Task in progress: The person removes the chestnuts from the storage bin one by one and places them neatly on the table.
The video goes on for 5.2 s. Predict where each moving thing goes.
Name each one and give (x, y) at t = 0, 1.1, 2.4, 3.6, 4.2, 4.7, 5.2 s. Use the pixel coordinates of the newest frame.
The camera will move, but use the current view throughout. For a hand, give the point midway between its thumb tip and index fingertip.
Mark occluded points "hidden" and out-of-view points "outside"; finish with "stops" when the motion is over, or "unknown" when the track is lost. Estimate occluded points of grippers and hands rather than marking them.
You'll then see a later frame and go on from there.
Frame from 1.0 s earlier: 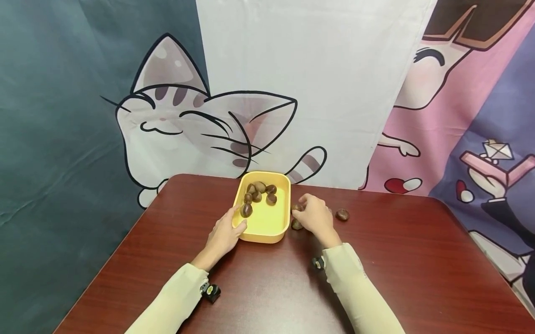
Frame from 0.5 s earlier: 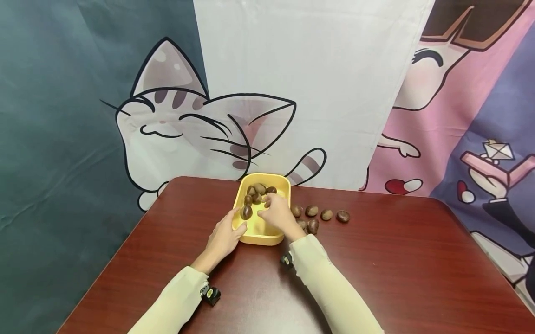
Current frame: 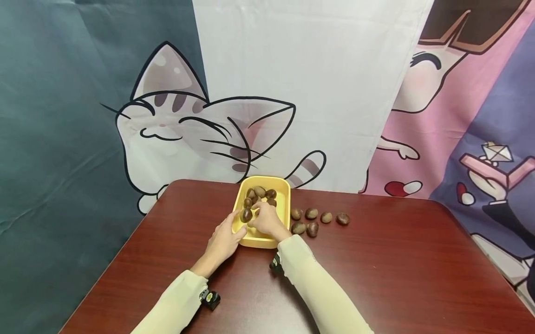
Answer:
brown chestnut: (247, 215) (246, 221) (246, 223) (252, 206) (280, 211) (311, 215) (326, 228)
right hand: (248, 217) (244, 224) (243, 227) (249, 208) (278, 212) (310, 218) (326, 231)

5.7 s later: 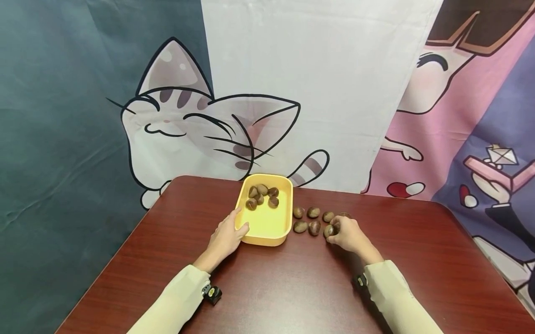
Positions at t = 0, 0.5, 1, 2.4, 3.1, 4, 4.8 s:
brown chestnut: (273, 202) (273, 202) (273, 202) (267, 204) (264, 208) (259, 200) (284, 199)
right hand: (330, 234) (298, 208) (271, 197) (264, 203) (262, 211) (257, 200) (281, 200)

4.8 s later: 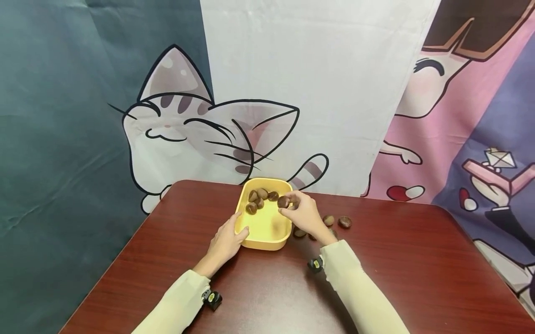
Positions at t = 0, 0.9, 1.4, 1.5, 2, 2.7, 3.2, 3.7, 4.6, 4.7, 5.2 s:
brown chestnut: (283, 202) (332, 220) (346, 229) (346, 231) (345, 236) hidden hidden (347, 237) stops
right hand: (281, 203) (332, 221) (346, 232) (346, 234) (345, 240) (345, 233) (308, 215) (263, 204) (247, 210) (247, 211) (246, 216)

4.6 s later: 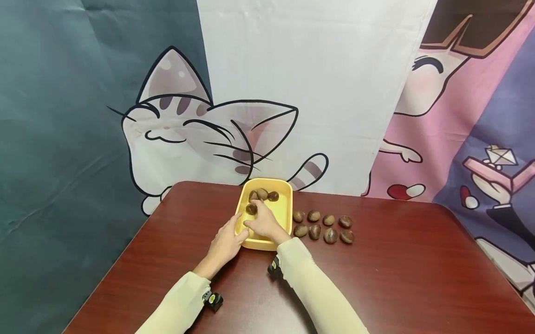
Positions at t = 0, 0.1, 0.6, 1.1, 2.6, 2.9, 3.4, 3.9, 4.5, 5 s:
brown chestnut: (252, 209) (251, 210) (246, 214) (245, 221) (250, 212) (256, 210) (276, 211) (300, 217) (305, 234) (303, 245)
right hand: (247, 211) (247, 212) (246, 216) (245, 223) (247, 213) (253, 211) (274, 212) (298, 218) (304, 237) (303, 247)

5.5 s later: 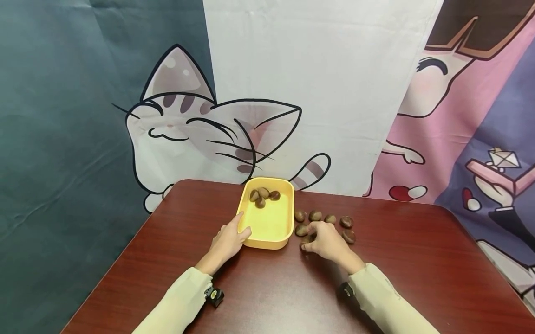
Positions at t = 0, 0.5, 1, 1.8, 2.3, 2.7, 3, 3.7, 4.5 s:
brown chestnut: (260, 203) (260, 203) (260, 203) (260, 203) (255, 205) (251, 213) (249, 219) (250, 220) (253, 208)
right hand: (304, 241) (287, 209) (265, 196) (256, 205) (254, 207) (249, 212) (249, 219) (247, 222) (250, 210)

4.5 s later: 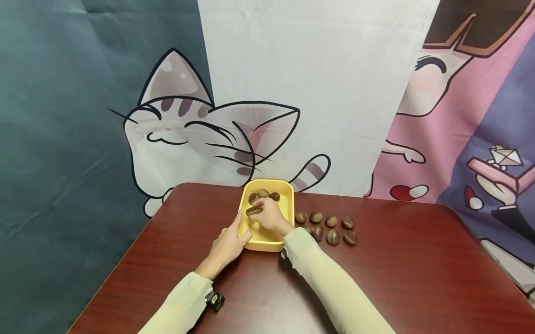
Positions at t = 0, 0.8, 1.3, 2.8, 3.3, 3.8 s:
brown chestnut: (253, 211) (282, 209) (310, 220) (321, 250) stops
right hand: (250, 213) (277, 211) (306, 222) (320, 253) (316, 242) (290, 212)

